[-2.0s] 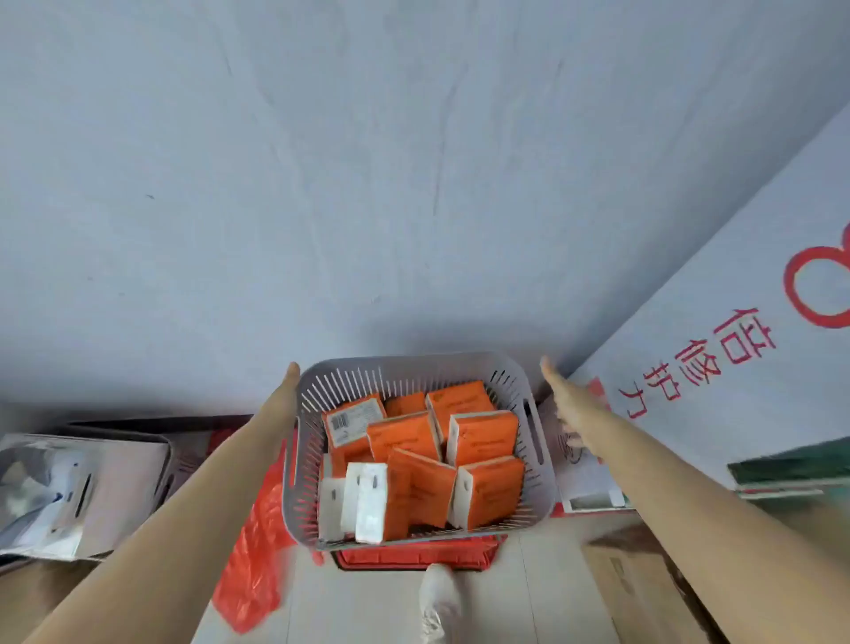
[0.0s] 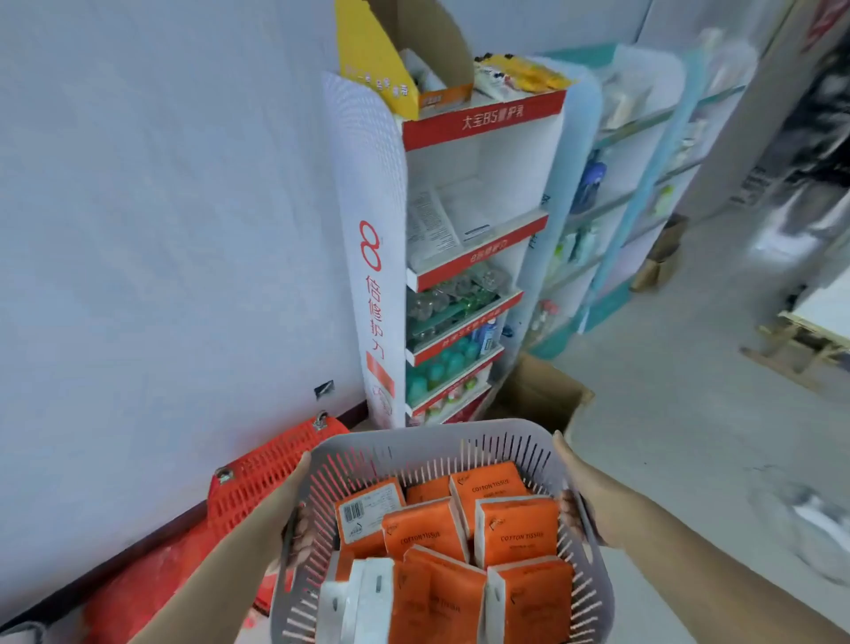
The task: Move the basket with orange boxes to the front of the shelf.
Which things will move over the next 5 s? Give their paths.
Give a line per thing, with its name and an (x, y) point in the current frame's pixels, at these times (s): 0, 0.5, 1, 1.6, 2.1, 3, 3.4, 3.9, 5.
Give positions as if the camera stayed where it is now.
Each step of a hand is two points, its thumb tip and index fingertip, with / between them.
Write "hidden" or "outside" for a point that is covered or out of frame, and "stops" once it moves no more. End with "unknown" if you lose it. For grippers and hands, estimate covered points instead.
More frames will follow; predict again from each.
gray plastic basket: (442, 544) (700, 517) (848, 454) outside outside outside outside outside outside
right hand: (555, 441)/(549, 498) (821, 459)/(824, 535) outside outside outside outside outside outside outside

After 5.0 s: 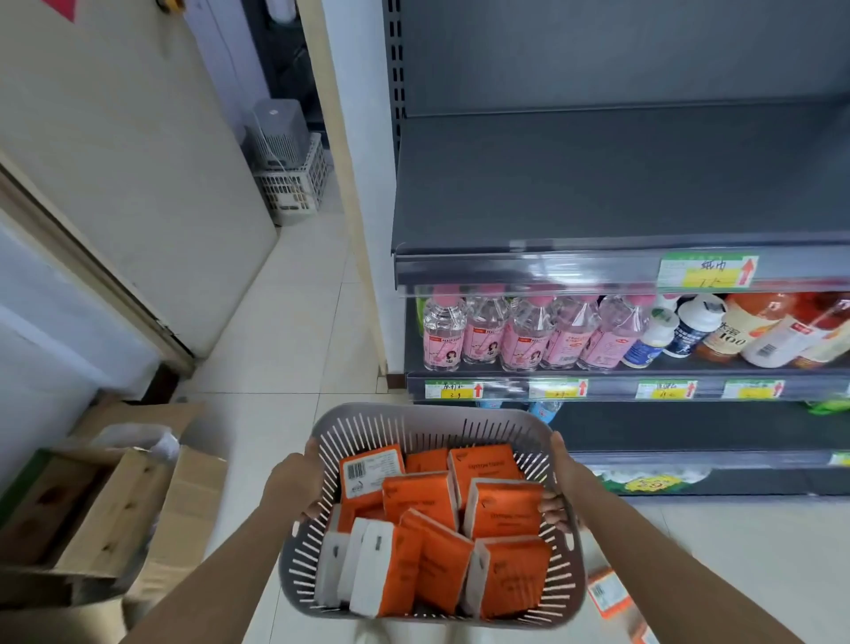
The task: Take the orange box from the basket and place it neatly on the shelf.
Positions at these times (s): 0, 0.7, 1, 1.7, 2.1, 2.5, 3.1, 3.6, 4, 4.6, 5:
orange tissue pack: (388, 568) (385, 579) (389, 563) (352, 337) (427, 114) (517, 67) (505, 73) (498, 42) stops
orange tissue pack: (505, 509) (499, 505) (504, 505) (525, 355) (618, 210) (619, 161) (570, 157) (492, 127) (484, 125) (484, 116) (503, 87)
left hand: (312, 434)/(318, 489) (428, 567)/(404, 519) (404, 556)/(384, 530) (346, 336)/(370, 301) (419, 102)/(443, 64) (515, 55)/(525, 28) (496, 48)/(488, 8) (470, 35)/(455, 7) (490, 73)/(475, 19) (491, 68)/(460, 8) (449, 132)/(366, 81)
right hand: (559, 423)/(546, 493) (502, 502)/(491, 486) (493, 508)/(490, 491) (494, 392)/(503, 349) (595, 199)/(613, 154) (632, 110)/(627, 78) (620, 121)/(615, 87) (531, 90)/(537, 25) (517, 94)/(523, 37) (513, 85)/outside (480, 151)/(512, 111)

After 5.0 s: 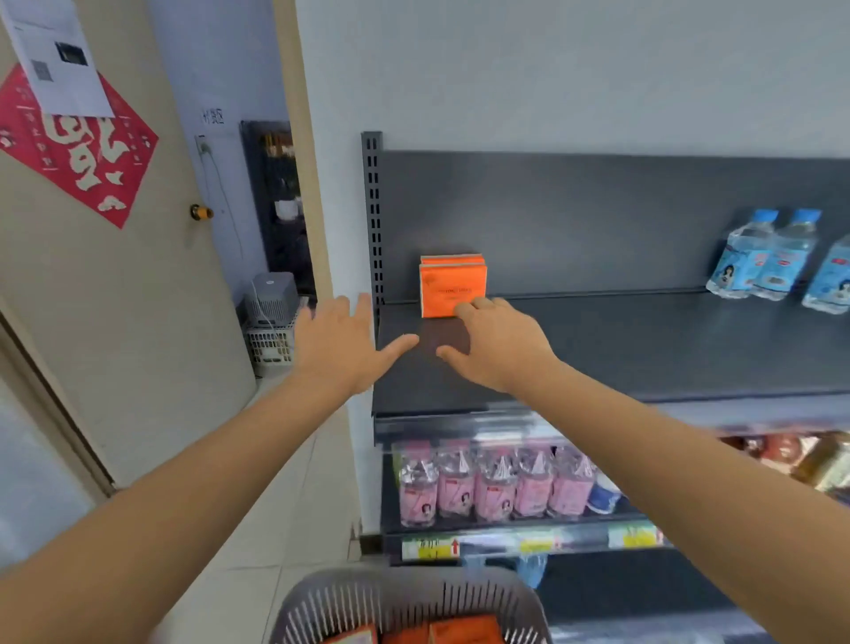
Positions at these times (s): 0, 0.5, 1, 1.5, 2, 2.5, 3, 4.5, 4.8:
orange tissue pack: outside outside outside outside (317, 560) (451, 297) (454, 295) (467, 277) (467, 278)
orange tissue pack: outside outside outside outside (468, 556) (533, 352) (485, 314) (460, 319) (461, 320)
left hand: (414, 333)/(355, 297) (359, 585)/(288, 604) outside outside (301, 526)/(347, 482) (430, 290)/(450, 261) (442, 287)/(457, 272) (436, 242)/(468, 270) (433, 241)/(468, 270)
right hand: (437, 346)/(458, 318) (382, 633)/(415, 599) outside outside (468, 585)/(474, 518) (544, 359)/(538, 326) (495, 314)/(490, 278) (461, 322)/(478, 280) (461, 303)/(489, 273)

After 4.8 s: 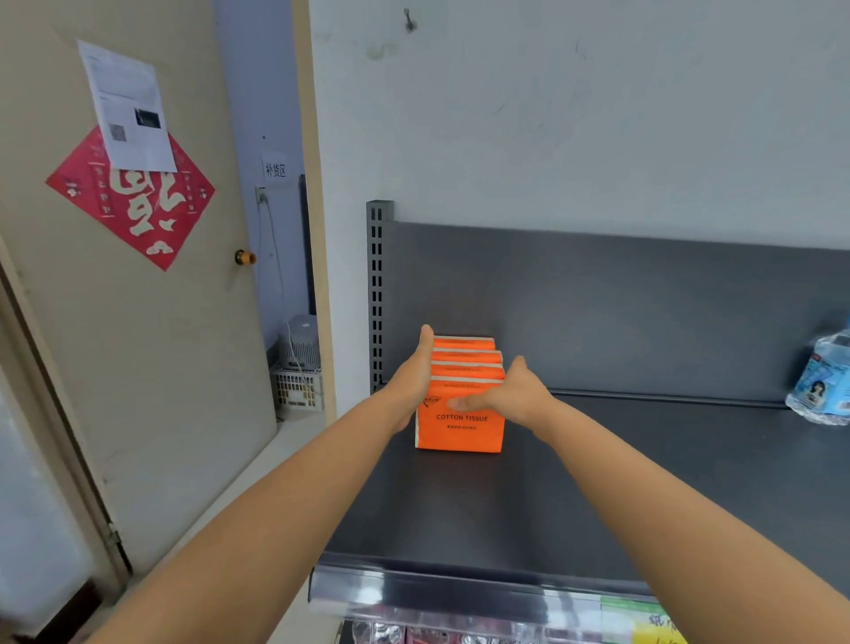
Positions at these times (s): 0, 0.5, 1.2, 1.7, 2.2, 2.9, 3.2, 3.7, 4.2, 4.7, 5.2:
orange tissue pack: (460, 416) (459, 416) (468, 392) stops
orange tissue pack: outside outside outside outside outside outside (367, 488) (464, 434) (460, 407) stops
orange tissue pack: outside outside outside outside outside outside outside (547, 485) (502, 464) (462, 461) (458, 461)
left hand: (429, 325)/(468, 361) (437, 318)/(448, 359) (279, 570)/(248, 467) outside outside outside (372, 465)/(400, 421) (464, 419)/(471, 388) (415, 428)/(417, 364) (423, 469)/(435, 381) (418, 480)/(431, 376)
right hand: (454, 403)/(497, 363) (439, 409)/(482, 364) (282, 623)/(347, 519) outside outside outside (471, 643)/(512, 586) (525, 483)/(527, 452) (479, 480)/(512, 371) (442, 473)/(479, 382) (432, 467)/(474, 376)

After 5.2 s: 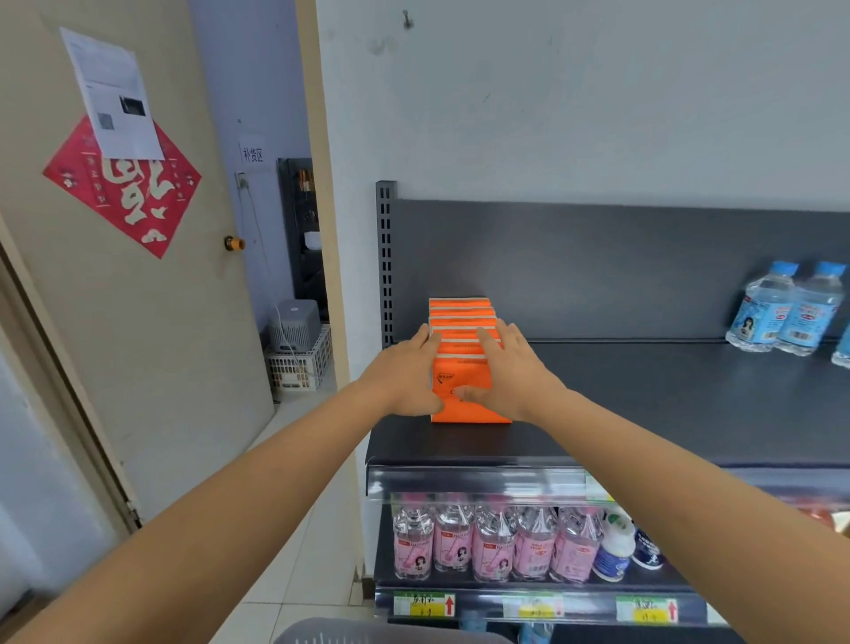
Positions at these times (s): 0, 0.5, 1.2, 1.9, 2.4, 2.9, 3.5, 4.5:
orange tissue pack: outside outside outside outside (387, 587) (552, 327) (555, 323) (539, 299)
orange tissue pack: hidden hidden outside outside outside (655, 414) (617, 346) (553, 330)
left hand: (443, 402)/(446, 324) (352, 519)/(320, 439) outside outside (368, 576)/(407, 509) (511, 342)/(536, 302) (536, 322)/(542, 307) (517, 304)/(530, 289)
right hand: (454, 390)/(480, 322) (347, 593)/(370, 491) outside outside outside (629, 415)/(642, 390) (605, 349)/(598, 331) (546, 338)/(532, 291)

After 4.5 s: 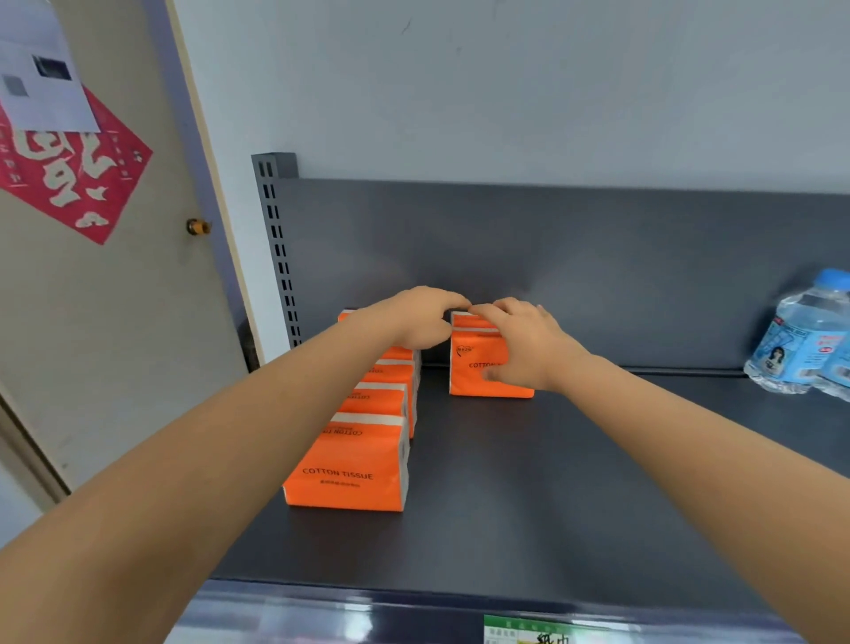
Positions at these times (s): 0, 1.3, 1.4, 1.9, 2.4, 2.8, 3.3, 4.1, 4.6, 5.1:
orange tissue pack: (471, 320) hidden hidden hidden hidden (505, 314) stops
orange tissue pack: (490, 364) (469, 400) stops
orange tissue pack: outside outside outside outside outside outside outside (517, 382) (495, 397) (495, 385)
orange tissue pack: hidden outside outside outside outside outside outside (622, 439) (577, 421) (576, 422)
left hand: (443, 325)/(469, 303) outside outside outside outside outside outside (507, 386)/(500, 317) (510, 406)/(535, 350) (483, 378)/(493, 339)
right hand: (482, 374)/(470, 306) outside outside outside outside outside outside (629, 484)/(622, 442) (583, 448)/(575, 411) (583, 443)/(575, 407)

